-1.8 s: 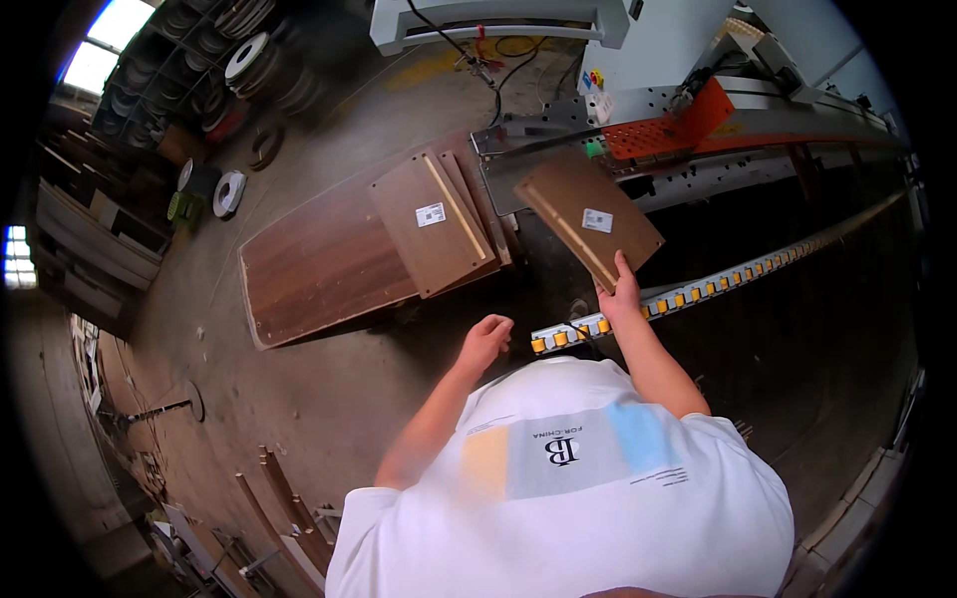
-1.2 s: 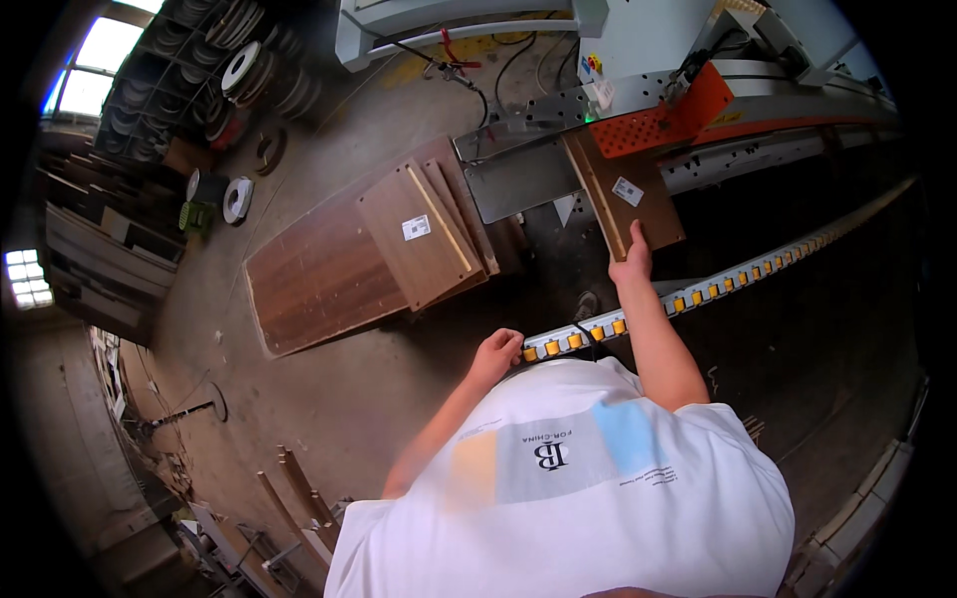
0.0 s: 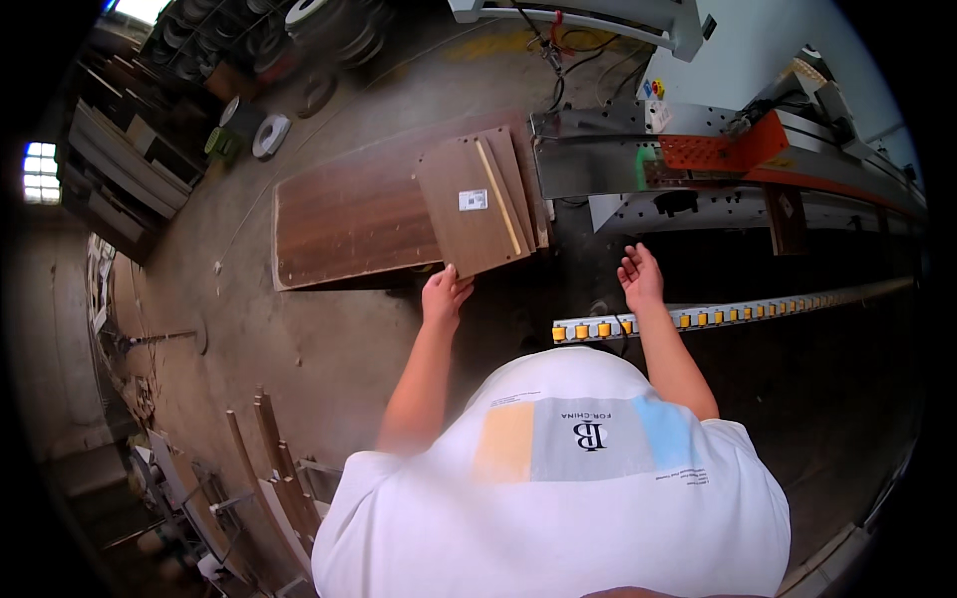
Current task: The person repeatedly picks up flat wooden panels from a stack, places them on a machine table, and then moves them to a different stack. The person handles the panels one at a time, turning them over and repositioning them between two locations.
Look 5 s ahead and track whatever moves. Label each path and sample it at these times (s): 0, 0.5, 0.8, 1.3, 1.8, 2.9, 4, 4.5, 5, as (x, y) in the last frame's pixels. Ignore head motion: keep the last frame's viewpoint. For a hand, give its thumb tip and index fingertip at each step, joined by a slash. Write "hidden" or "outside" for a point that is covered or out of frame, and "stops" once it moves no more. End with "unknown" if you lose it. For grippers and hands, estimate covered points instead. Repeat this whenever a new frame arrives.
small brown wooden panel: (467, 205) (556, 230) (634, 201) (658, 203) (717, 210) (797, 215) stops
small brown wooden panel: (508, 187) (508, 187) (508, 187) (508, 187) (508, 187) (601, 215) (685, 212) (710, 215) (806, 193)
left hand: (453, 268)/(458, 270) (540, 295)/(543, 295) (609, 262)/(612, 260) (554, 304)/(558, 300) (517, 301)/(518, 301) (582, 280)/(586, 280) (522, 329)/(524, 325) (532, 331)/(530, 326) (580, 319)/(581, 317)
right hand: (641, 245)/(635, 247) (671, 264)/(648, 261) (671, 256)/(650, 249) (661, 232)/(651, 235) (722, 231)/(710, 232) (605, 275)/(591, 280) (698, 231)/(686, 234) (727, 230)/(715, 229) (724, 314)/(723, 307)

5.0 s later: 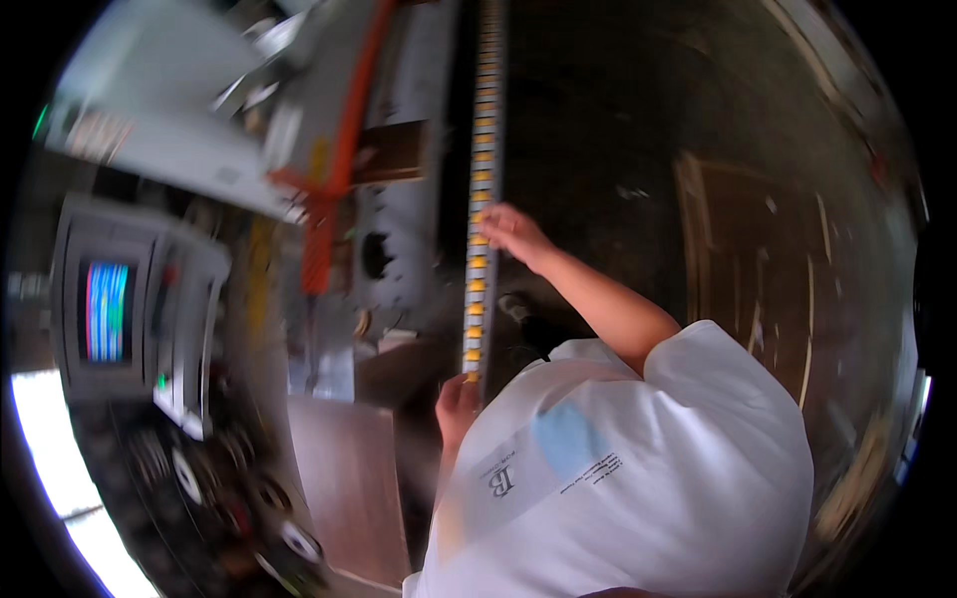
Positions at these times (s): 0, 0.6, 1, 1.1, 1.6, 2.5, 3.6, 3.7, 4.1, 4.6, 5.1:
large brown wooden panel: (736, 206) (736, 206) (736, 206) (736, 206) (736, 206) (760, 238) (722, 214) (700, 209) (601, 253) (498, 310) (496, 311)
left hand: (469, 386)/(470, 381) (543, 317)/(544, 312) (626, 262)/(623, 266) (645, 245)/(641, 250) (688, 188)/(686, 179) (687, 218)/(687, 211) (716, 236)/(714, 233) (704, 247)/(702, 239) (624, 325)/(617, 308) (465, 419)/(475, 423) (249, 351)/(244, 355)
right hand: (486, 227)/(482, 221) (652, 362)/(635, 365) (677, 328)/(664, 335) (689, 315)/(678, 324) (714, 268)/(705, 275) (720, 292)/(720, 305) (727, 360)/(737, 365) (742, 356)/(734, 361) (746, 301)/(729, 307) (675, 330)/(666, 333) (661, 376)/(663, 371)

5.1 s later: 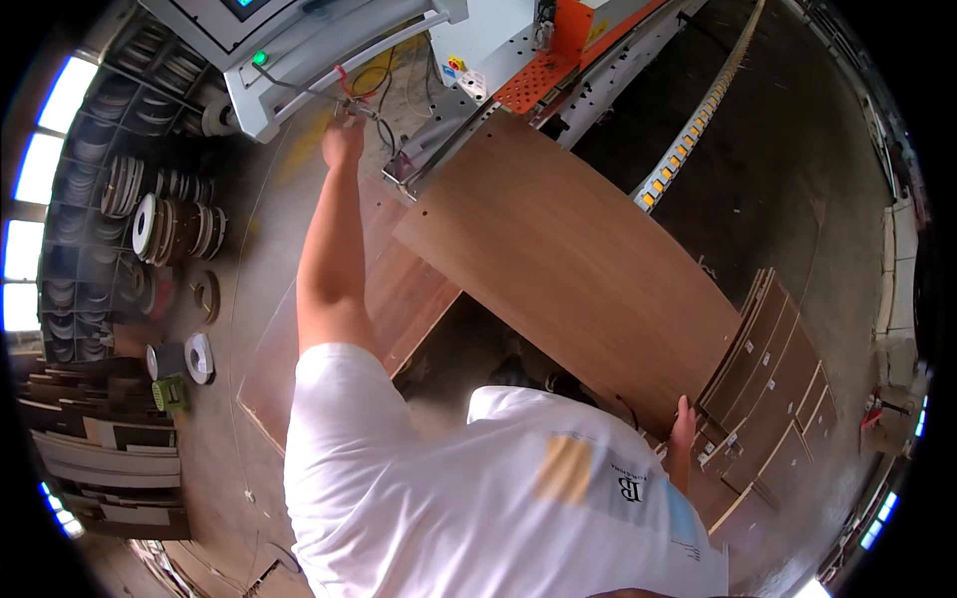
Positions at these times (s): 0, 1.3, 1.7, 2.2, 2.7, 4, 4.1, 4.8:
large brown wooden panel: (571, 262) (616, 297) (632, 323) (624, 320) (644, 329) (683, 220) (696, 212) (808, 258)
air blow gun with hose: (341, 109) (485, 291) (419, 358) (501, 460) (475, 363) (566, 239) (580, 224) (639, 355)
left hand: (363, 116)/(346, 120) (470, 291)/(450, 287) (404, 341)/(392, 347) (472, 443)/(458, 428) (456, 334)/(451, 348) (546, 248)/(541, 234) (556, 233)/(551, 219) (586, 345)/(574, 325)
right hand: (684, 397)/(680, 398) (692, 392)/(679, 386) (685, 392)/(671, 391) (685, 388)/(677, 387) (697, 394)/(685, 391) (699, 335)/(689, 332) (703, 320)/(694, 318) (674, 405)/(668, 402)

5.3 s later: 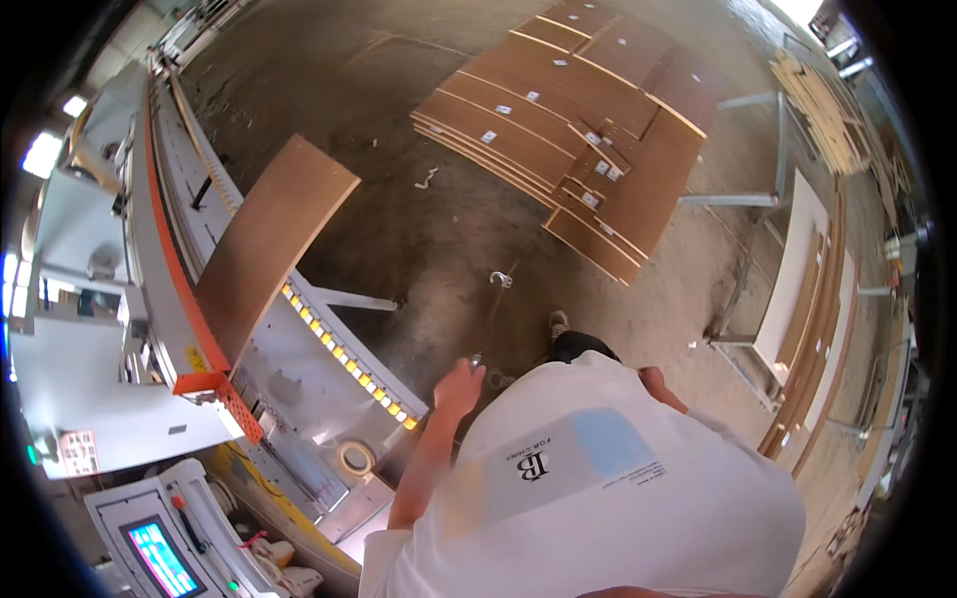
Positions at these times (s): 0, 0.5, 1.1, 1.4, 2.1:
air blow gun with hose: (477, 359) (541, 348) (527, 305) (510, 346) (374, 470)
left hand: (482, 368)/(467, 369) (547, 360)/(529, 360) (537, 311)/(520, 319) (520, 353)/(503, 359) (382, 474)/(368, 472)
right hand: (630, 370)/(631, 377) (626, 342)/(622, 341) (642, 325)/(642, 327) (638, 301)/(640, 310) (532, 272)/(540, 282)

